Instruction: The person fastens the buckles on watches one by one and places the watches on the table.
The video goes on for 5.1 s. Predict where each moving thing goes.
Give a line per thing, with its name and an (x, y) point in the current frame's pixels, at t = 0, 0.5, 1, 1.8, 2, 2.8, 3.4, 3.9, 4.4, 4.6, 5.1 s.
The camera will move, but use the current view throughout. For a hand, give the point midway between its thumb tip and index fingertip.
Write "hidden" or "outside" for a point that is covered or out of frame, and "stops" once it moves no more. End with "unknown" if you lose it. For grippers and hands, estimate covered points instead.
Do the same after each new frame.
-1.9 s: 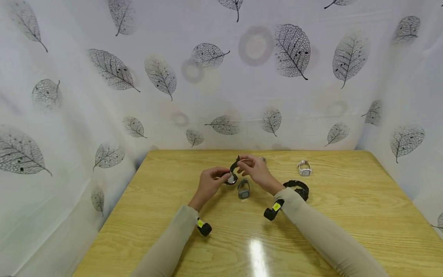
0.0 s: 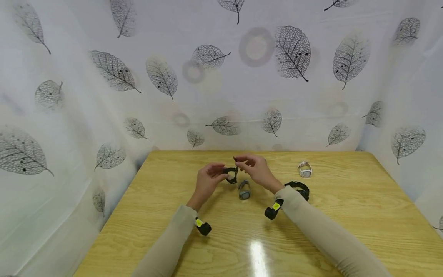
right hand: (235, 161) (232, 167) (232, 170) stops

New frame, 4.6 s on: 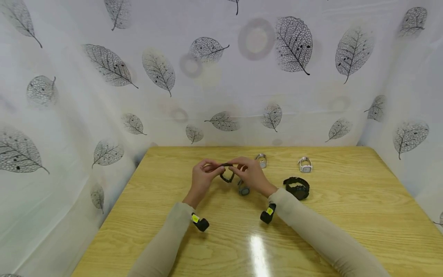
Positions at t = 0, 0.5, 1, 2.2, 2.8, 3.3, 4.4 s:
slim black watch: (227, 173) (227, 174) (227, 172) (226, 168) (221, 164) (223, 163) (224, 160)
left hand: (221, 166) (221, 168) (221, 166) (217, 162) (213, 161) (216, 161) (219, 158)
right hand: (228, 166) (228, 167) (229, 165) (227, 160) (227, 166) (228, 164) (227, 156)

